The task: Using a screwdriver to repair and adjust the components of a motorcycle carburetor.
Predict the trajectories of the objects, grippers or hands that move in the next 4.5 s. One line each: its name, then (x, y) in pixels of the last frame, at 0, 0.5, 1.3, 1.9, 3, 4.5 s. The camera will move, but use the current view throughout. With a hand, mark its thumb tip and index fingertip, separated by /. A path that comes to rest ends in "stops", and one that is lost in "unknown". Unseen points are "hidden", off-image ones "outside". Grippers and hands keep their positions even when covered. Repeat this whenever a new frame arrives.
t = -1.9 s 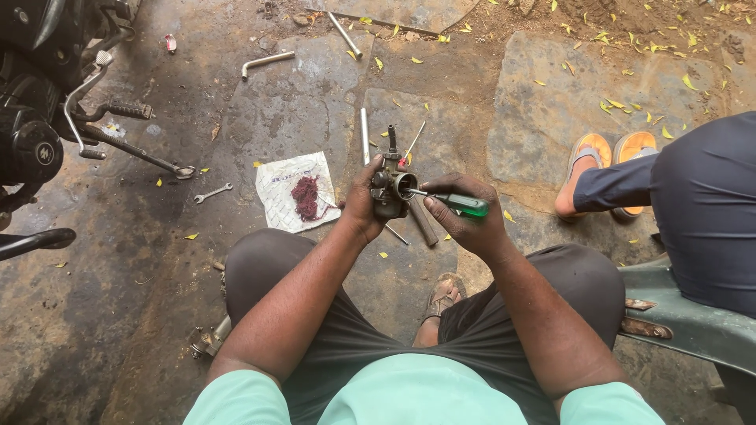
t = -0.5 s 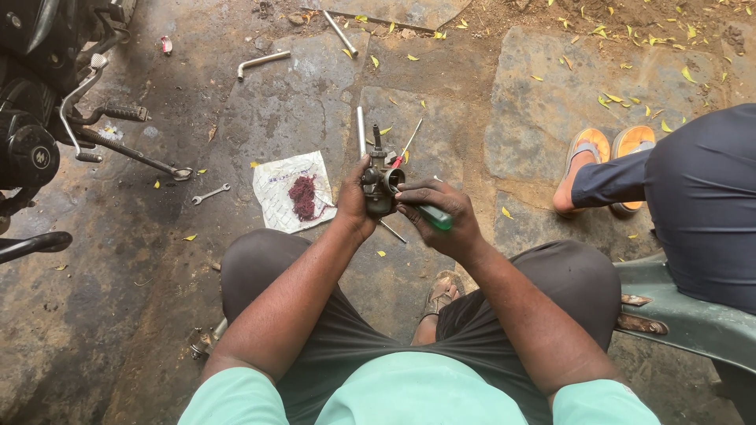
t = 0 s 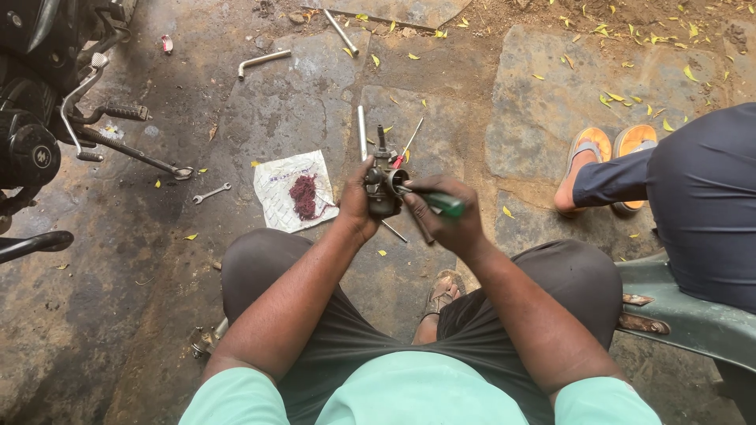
green-handled screwdriver: (431, 198) (449, 196) (448, 195) (426, 206) (430, 203) (436, 198)
right hand: (404, 202)/(404, 192) (425, 200)/(423, 186) (425, 197)/(424, 185) (400, 208)/(398, 196) (403, 204)/(406, 193) (410, 195)/(412, 188)

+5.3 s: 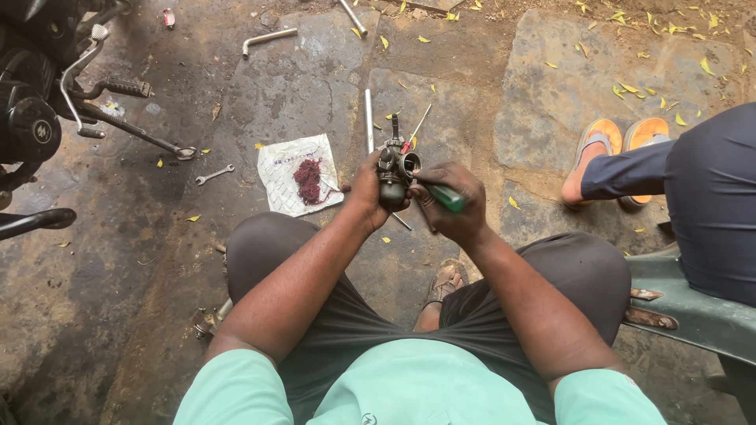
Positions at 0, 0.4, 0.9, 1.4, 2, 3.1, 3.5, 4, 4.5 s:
green-handled screwdriver: (436, 190) (455, 174) (432, 193) (434, 193) (441, 188) (436, 191) (452, 187) (461, 188) (468, 178)
left hand: (384, 150)/(404, 162) (394, 152)/(410, 166) (382, 147)/(401, 157) (381, 145)/(402, 158) (384, 147)/(405, 160) (378, 145)/(401, 155) (390, 145)/(412, 162) (386, 141)/(406, 157) (375, 134)/(402, 146)
right hand: (408, 189)/(412, 177) (429, 172)/(432, 166) (407, 188)/(414, 175) (406, 191)/(411, 178) (412, 190)/(417, 177) (407, 187)/(415, 175) (425, 186)/(433, 172) (435, 191)/(437, 169) (448, 186)/(463, 166)

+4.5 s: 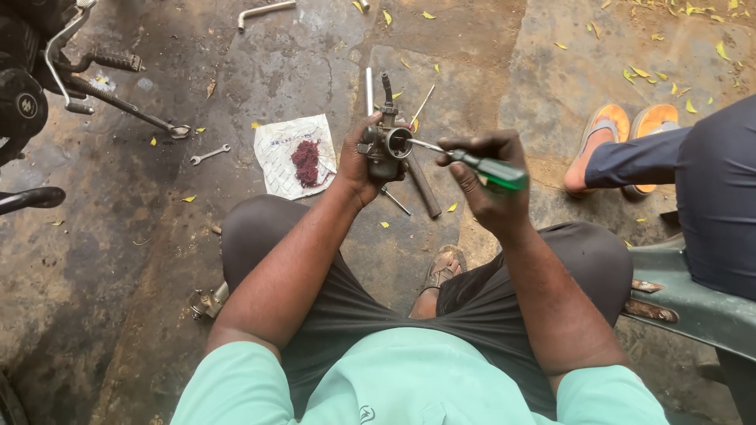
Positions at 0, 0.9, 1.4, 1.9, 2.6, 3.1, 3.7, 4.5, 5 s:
metal carburetor: (385, 143) (385, 142) (394, 151) (399, 154) (391, 146) stops
green-handled screwdriver: (472, 162) (493, 160) (454, 182) (444, 189) (417, 201) (416, 199) (416, 197) (415, 193) (418, 191)
left hand: (375, 114)/(403, 127) (368, 107)/(404, 120) (378, 111)/(419, 134) (385, 116)/(416, 127) (381, 115)/(414, 132) (380, 117)/(410, 130) (378, 118)/(401, 131) (372, 113)/(400, 119) (372, 113)/(401, 119)
right hand: (451, 170)/(467, 148) (472, 166)/(513, 140) (441, 190)/(468, 173) (421, 189)/(445, 175) (395, 195)/(414, 195) (395, 195)/(414, 193) (395, 195)/(414, 192) stops

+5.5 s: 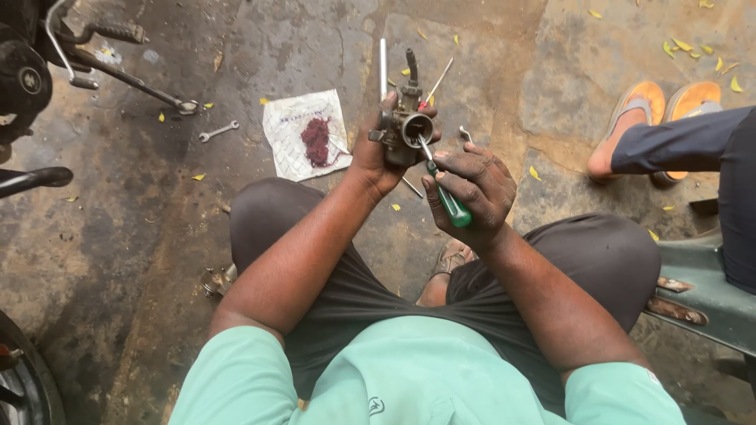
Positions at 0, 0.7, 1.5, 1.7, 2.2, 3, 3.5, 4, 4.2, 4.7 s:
green-handled screwdriver: (442, 187) (440, 186) (434, 190) (435, 188) (441, 182) (465, 170) (451, 171) (453, 166) (443, 174) (458, 159)
left hand: (386, 92)/(418, 98) (390, 97)/(416, 105) (395, 97)/(415, 109) (396, 97)/(416, 110) (397, 98)/(416, 110) (400, 102)/(421, 112) (394, 101)/(421, 115) (393, 103)/(416, 115) (391, 101)/(409, 112) (388, 103)/(413, 117)
right hand: (423, 177)/(442, 180) (417, 176)/(430, 178) (414, 179)/(424, 182) (415, 178)/(424, 179) (418, 174)/(431, 172) (443, 165)/(456, 156) (426, 166)/(439, 157) (430, 155)/(448, 149) (420, 164)/(436, 156) (431, 156)/(451, 145)

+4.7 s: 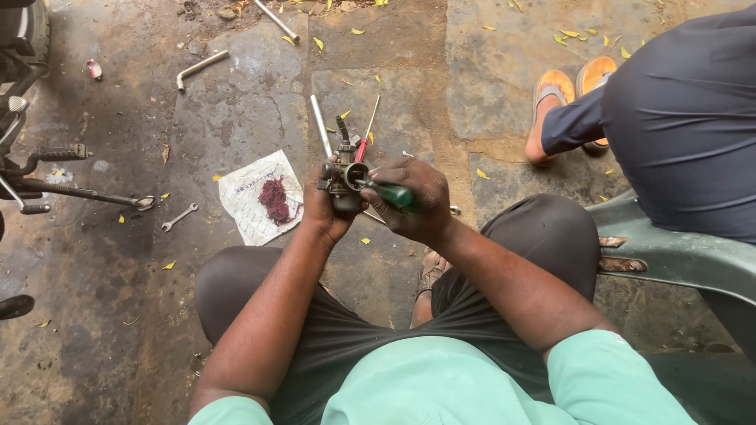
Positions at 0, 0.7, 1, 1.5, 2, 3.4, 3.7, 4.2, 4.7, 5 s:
metal carburetor: (345, 179) (341, 178) (346, 179) (350, 178) (348, 172) (353, 178) (366, 177) (376, 192) stops
green-handled screwdriver: (385, 191) (376, 207) (385, 190) (385, 194) (391, 191) (403, 198) (456, 148) (408, 173) stops
left hand: (324, 156)/(350, 162) (324, 160)/(345, 163) (325, 157)/(349, 161) (327, 160)/(351, 163) (327, 151)/(352, 155) (332, 154)/(356, 158) (367, 169)/(359, 158) (396, 201)/(378, 153) (395, 202)/(373, 161) (397, 209)/(375, 165)
right hand: (361, 194)/(375, 181) (354, 202)/(367, 196) (359, 199)/(374, 186) (358, 199)/(371, 189) (364, 199)/(378, 186) (380, 203)/(390, 192) (435, 145)/(443, 139) (394, 188)/(395, 169) (388, 184)/(399, 177) (384, 189)/(398, 180)

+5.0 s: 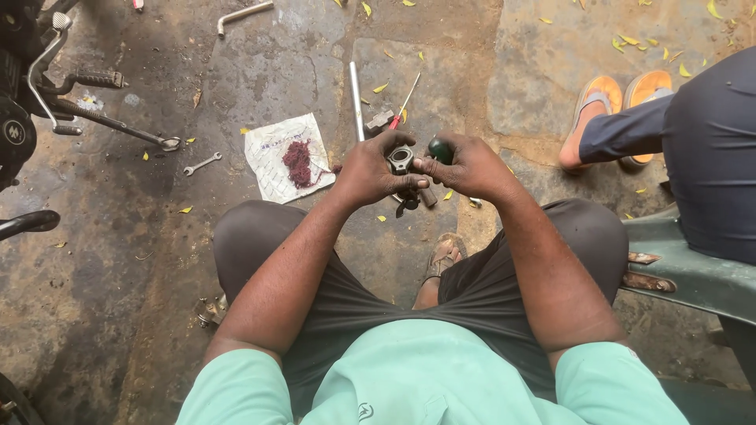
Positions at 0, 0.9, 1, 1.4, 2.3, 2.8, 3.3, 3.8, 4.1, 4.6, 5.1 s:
metal carburetor: (403, 168) (396, 191) (391, 188) (388, 184) (393, 175) (392, 169) (398, 175) (398, 174) (398, 171) (405, 193) (403, 181)
green-handled screwdriver: (438, 151) (422, 188) (420, 185) (419, 188) (422, 175) (423, 171) (425, 181) (425, 175) (429, 171) (427, 194) (433, 178)
left hand: (426, 188)/(409, 140) (419, 205)/(406, 168) (417, 199)/(401, 166) (413, 181)/(394, 159) (408, 165)/(403, 154) (408, 170)/(398, 144) (420, 183)/(409, 145) (421, 178)/(406, 142) (421, 173)/(406, 140) (424, 203)/(418, 165) (424, 186)/(411, 153)
right hand: (416, 165)/(430, 159) (413, 213)/(417, 203) (414, 209)/(416, 199) (407, 188)/(409, 180) (415, 192)/(415, 171) (412, 187)/(408, 160) (418, 191)/(421, 171) (412, 190)/(418, 169) (411, 187)/(426, 158) (416, 217)/(427, 203) (418, 198)/(423, 187)

